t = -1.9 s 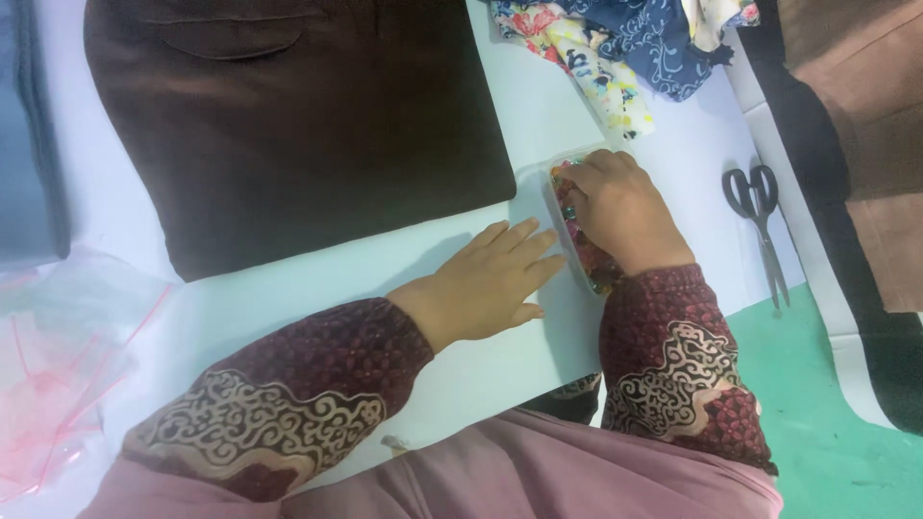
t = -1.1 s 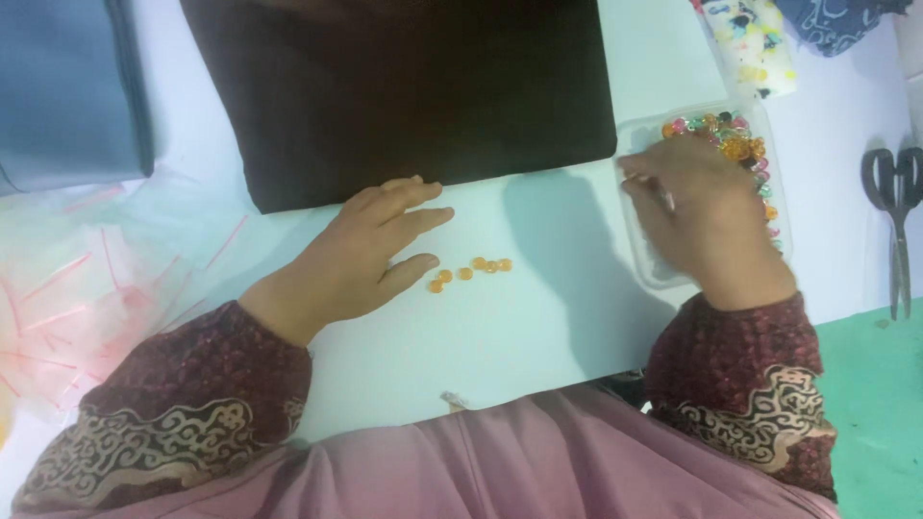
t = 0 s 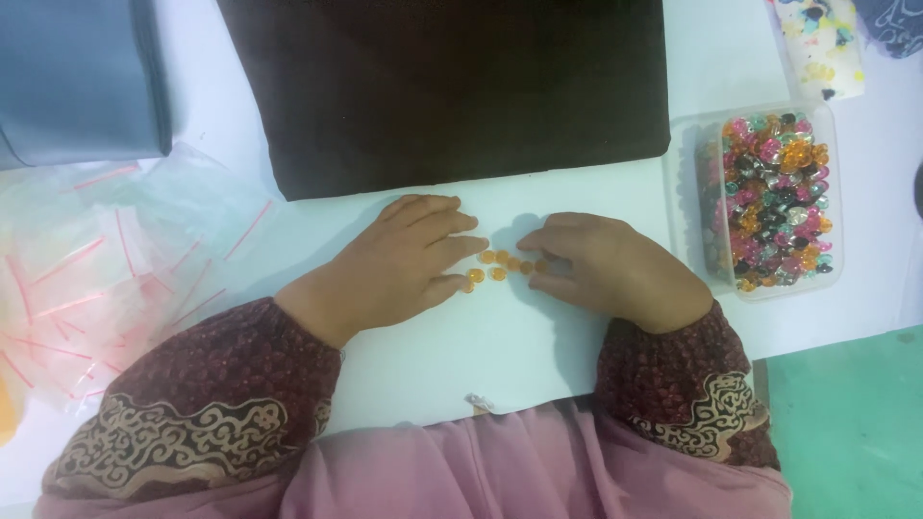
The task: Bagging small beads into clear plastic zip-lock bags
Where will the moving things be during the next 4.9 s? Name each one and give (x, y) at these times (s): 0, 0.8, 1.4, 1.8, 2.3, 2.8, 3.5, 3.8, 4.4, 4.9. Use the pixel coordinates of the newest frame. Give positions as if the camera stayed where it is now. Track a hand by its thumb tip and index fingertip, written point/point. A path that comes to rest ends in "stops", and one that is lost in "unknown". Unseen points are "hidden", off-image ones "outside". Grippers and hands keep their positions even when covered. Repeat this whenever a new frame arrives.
left hand: (464, 282)/(477, 247) (487, 323)/(495, 255) (587, 375)/(615, 323) (695, 335)/(733, 279) (562, 339)/(587, 285) (441, 287)/(456, 254) (440, 289)/(448, 261) (451, 299)/(460, 268) (451, 306)/(461, 268) (596, 363)/(626, 324)
right hand: (528, 272)/(527, 255) (538, 280)/(522, 264) (776, 223)/(778, 200) (758, 222)/(754, 198) (750, 221)/(748, 199) (665, 251)/(658, 249) (478, 267)/(470, 266) (489, 252)/(482, 254) (587, 256)/(568, 258) (773, 199)/(777, 198)

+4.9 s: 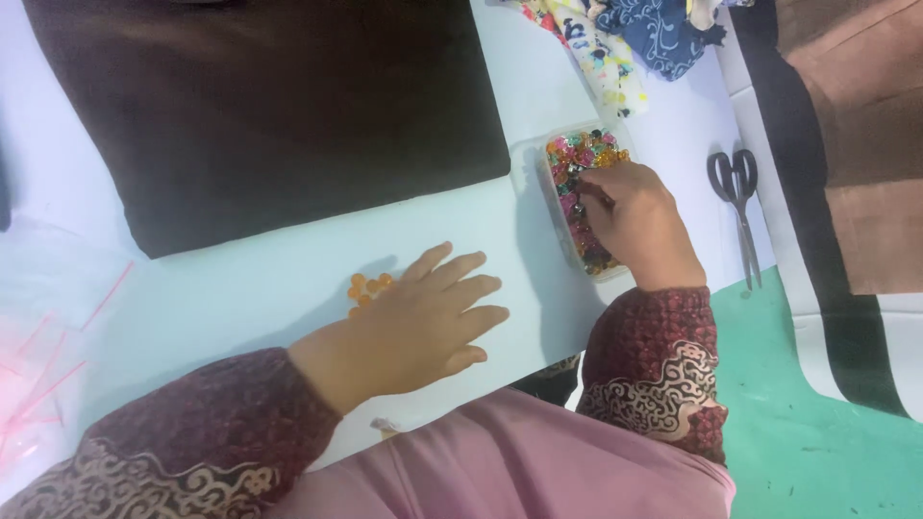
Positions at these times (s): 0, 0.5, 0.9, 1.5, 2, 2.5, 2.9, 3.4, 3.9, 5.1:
left hand: (479, 360)/(495, 319) (390, 366)/(408, 337) (279, 324)/(285, 302) (298, 325)/(308, 307) (305, 325)/(312, 311) (303, 323)/(308, 306) (307, 326)/(313, 304) (308, 329)/(318, 307) (309, 331)/(316, 309) (329, 320)/(326, 308)
right hand: (593, 198)/(594, 196) (602, 201)/(590, 188) (610, 215)/(594, 207) (610, 215)/(598, 208) (367, 310)/(367, 318) (329, 313)/(326, 313) (424, 273)/(414, 273) (406, 294)/(398, 282) (386, 309)/(390, 281) (409, 287)/(405, 269)

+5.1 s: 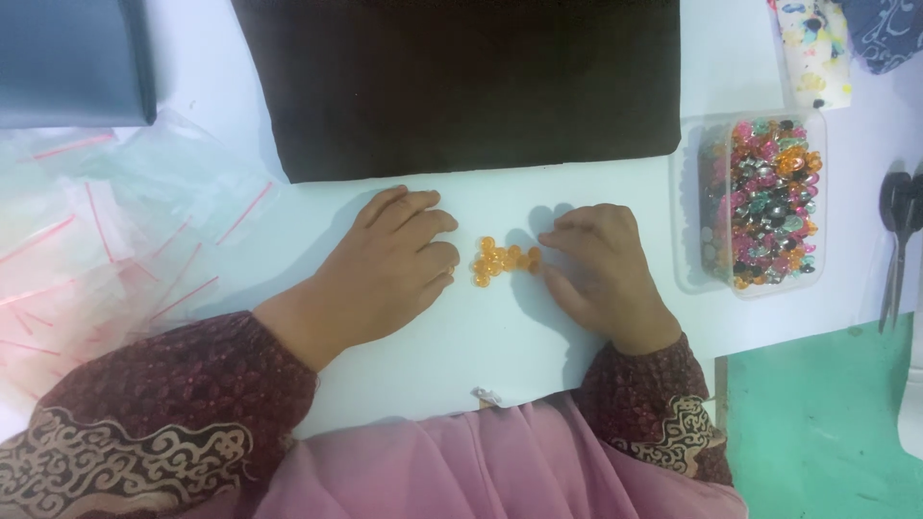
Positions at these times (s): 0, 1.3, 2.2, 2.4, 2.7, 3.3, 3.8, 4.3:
left hand: (447, 274)/(445, 261) (437, 260)/(431, 264) (468, 361)/(471, 351) (470, 357)/(459, 341) (459, 359)/(461, 353) (454, 281)/(463, 278) (459, 245)/(490, 235) (454, 255)/(476, 249)
right hand: (543, 258)/(543, 238) (508, 247)/(494, 253) (487, 369)/(482, 362) (488, 373)/(480, 364) (498, 381)/(494, 372) (775, 264)/(780, 266) (547, 238)/(534, 241) (549, 249)/(530, 246)

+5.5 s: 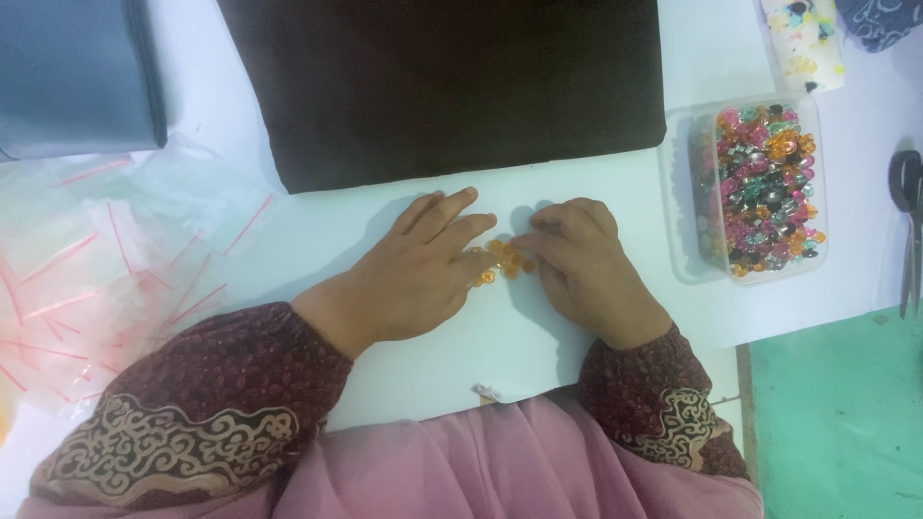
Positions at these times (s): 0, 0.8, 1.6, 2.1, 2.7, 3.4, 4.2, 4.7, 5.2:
small clear zip-lock bag: hidden hidden hidden hidden hidden (507, 227) (476, 123) (468, 148) outside
left hand: (463, 279)/(483, 265) (455, 267)/(475, 256) (466, 293)/(472, 269) (304, 411)/(295, 394) (284, 414)/(285, 390) (480, 263)/(469, 220) (389, 86)/outside (491, 130)/(472, 64) (522, 161)/(470, 141)
right hand: (537, 248)/(518, 248) (526, 252)/(504, 250) (539, 234)/(516, 234) (351, 308)/(336, 305) (227, 250)/(228, 253) (567, 219)/(574, 216) (565, 137)/(557, 142) (505, 153)/(486, 142) (492, 125)/(515, 135)

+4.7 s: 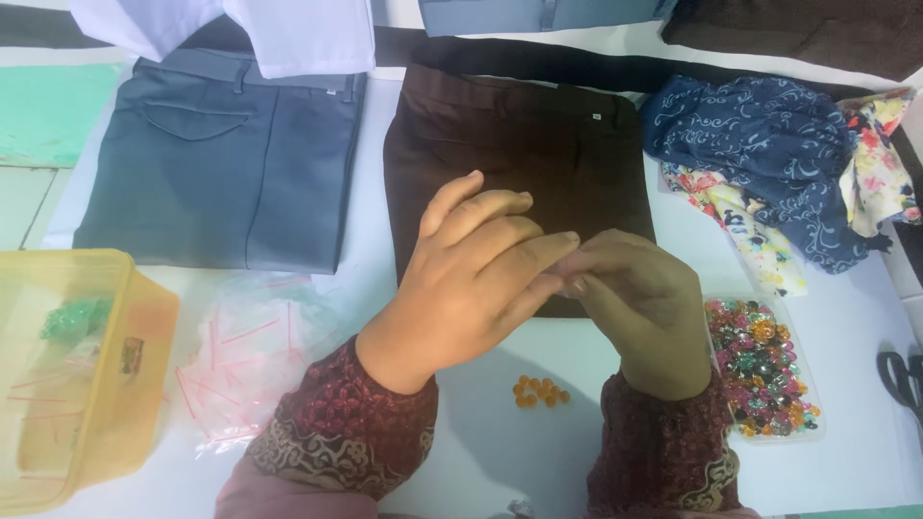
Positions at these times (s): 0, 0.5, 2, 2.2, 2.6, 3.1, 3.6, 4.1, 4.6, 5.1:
small clear zip-lock bag: (557, 271) (572, 217) (577, 243) (577, 241) (569, 242) (556, 244) (557, 246) (548, 234) (560, 232) (554, 243)
left hand: (568, 264)/(566, 241) (578, 280)/(560, 267) (533, 232)/(535, 216) (529, 229)/(526, 227) (566, 273)/(572, 200) (576, 251)/(584, 215) (570, 249)/(578, 211) (547, 236)/(557, 192) (548, 242)/(569, 204) (559, 250)/(565, 206)
right hand: (570, 277)/(562, 271) (562, 269)/(573, 274) (623, 243)/(629, 245) (625, 234)/(631, 233) (603, 246)/(610, 243) (582, 245)/(584, 245) (579, 247)/(582, 250) (549, 254)/(561, 235) (554, 257)/(537, 250) (558, 265)/(560, 230)

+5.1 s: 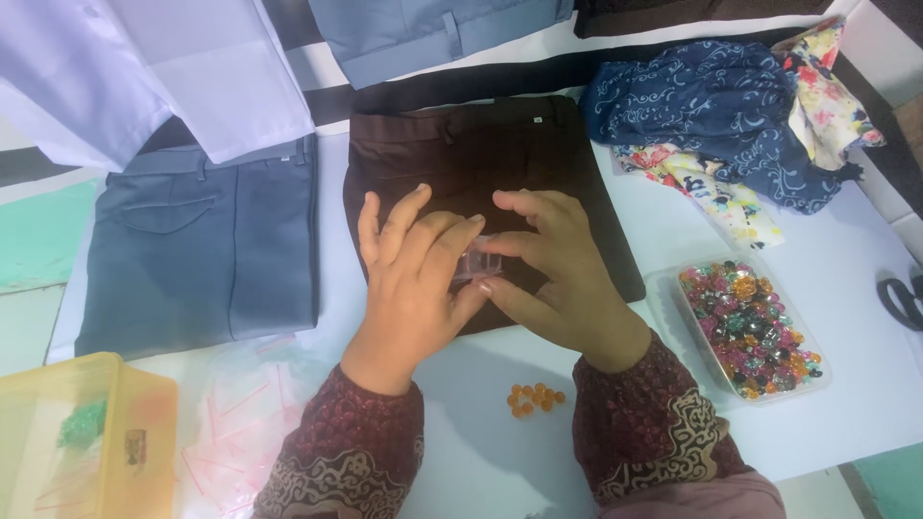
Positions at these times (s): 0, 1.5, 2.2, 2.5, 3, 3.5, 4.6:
small clear zip-lock bag: (477, 261) (488, 283) (486, 293) (488, 295) (482, 297) (484, 284) (454, 353)
left hand: (488, 266)/(476, 225) (500, 285)/(490, 241) (500, 295)/(491, 254) (507, 304)/(500, 257) (510, 315)/(514, 261) (501, 304)/(499, 241) (473, 374)/(459, 328)
right hand: (486, 281)/(479, 248) (481, 313)/(476, 264) (483, 321)/(474, 268) (497, 324)/(485, 292) (509, 316)/(495, 301) (513, 304)/(498, 296) (531, 344)/(517, 330)

